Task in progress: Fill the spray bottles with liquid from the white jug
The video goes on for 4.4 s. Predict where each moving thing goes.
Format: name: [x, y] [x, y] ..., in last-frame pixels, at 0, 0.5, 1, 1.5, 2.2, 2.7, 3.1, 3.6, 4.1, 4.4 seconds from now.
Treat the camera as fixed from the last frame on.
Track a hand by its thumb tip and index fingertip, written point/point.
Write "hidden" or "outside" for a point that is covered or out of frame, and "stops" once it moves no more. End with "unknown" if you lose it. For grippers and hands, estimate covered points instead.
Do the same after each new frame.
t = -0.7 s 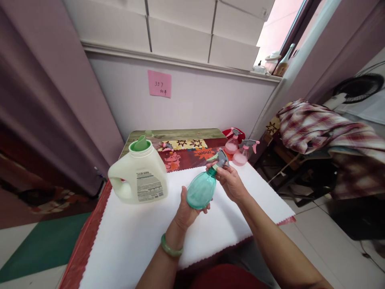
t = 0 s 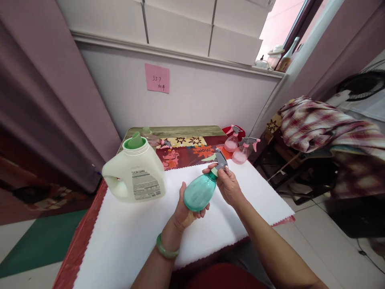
teal spray bottle: [200, 193] [201, 189] [198, 188] [203, 188] [210, 201] [209, 197] [209, 191] [251, 163] [253, 167] [253, 167]
gray and green spray head: [220, 160] [215, 158] [213, 168] [209, 164] [219, 164] [218, 166] [217, 170] [258, 150] [260, 154] [260, 154]
left hand: [184, 182]/[209, 197] [187, 185]/[204, 186] [207, 198]/[189, 177] [207, 202]/[198, 181] [203, 206]/[211, 196] [211, 210]/[207, 185] [214, 207]/[202, 181] [212, 199]/[208, 190] [213, 199]/[208, 191] [212, 200]/[209, 194]
right hand: [220, 169]/[211, 167] [215, 166]/[209, 167] [203, 170]/[209, 170] [213, 171]/[203, 168] [220, 175]/[208, 173] [211, 177]/[208, 174] [203, 202]/[211, 182] [243, 167]/[255, 160] [252, 172]/[264, 168] [221, 177]/[225, 166]

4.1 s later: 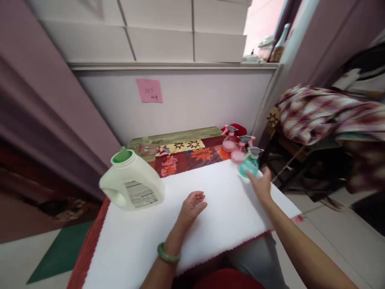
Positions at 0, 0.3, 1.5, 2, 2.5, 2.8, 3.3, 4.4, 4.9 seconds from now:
translucent pink spray bottle: [147, 149] [147, 149] [158, 149] [190, 197] [199, 214] [203, 210] [209, 212] [187, 204] [193, 179]
gray and pink spray head: [163, 151] [163, 151] [180, 150] [201, 171] [216, 175] [222, 174] [228, 176] hidden [226, 176]
left hand: [207, 203]/[204, 195] [206, 204]/[204, 198] [200, 201]/[195, 192] [184, 200]/[183, 191] [183, 205]/[198, 206] [210, 218]/[195, 206] [213, 221]/[203, 205] [187, 214]/[181, 201] [199, 188]/[183, 175]
right hand: [249, 172]/[263, 166] [213, 181]/[217, 169] [174, 152]/[178, 153] [196, 179]/[191, 160] [202, 179]/[197, 185] [207, 175]/[207, 179] [213, 174]/[214, 185] unknown

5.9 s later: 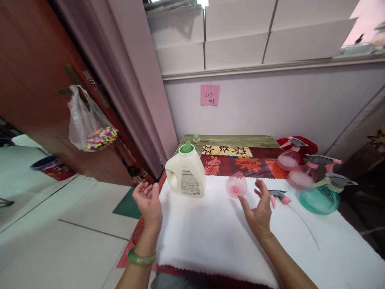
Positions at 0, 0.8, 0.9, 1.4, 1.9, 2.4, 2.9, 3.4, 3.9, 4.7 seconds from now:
white jug with green spout: [186, 173] [182, 170] [180, 171] [180, 188] [176, 187] [178, 187] [179, 181] [180, 176] [182, 174] [183, 172]
left hand: [159, 184]/[146, 183] [172, 199]/[168, 198] [173, 200]/[170, 195] [176, 212]/[169, 196] [176, 208]/[167, 197] [179, 208]/[167, 195] [180, 202]/[168, 188] [181, 198]/[169, 182] [182, 196]/[170, 179] [187, 193]/[174, 174]
right hand: [236, 194]/[256, 178] [184, 178]/[195, 161] [187, 177]/[197, 159] [208, 194]/[206, 177] [220, 186]/[214, 180] [223, 186]/[216, 183] [227, 183]/[219, 181] stops

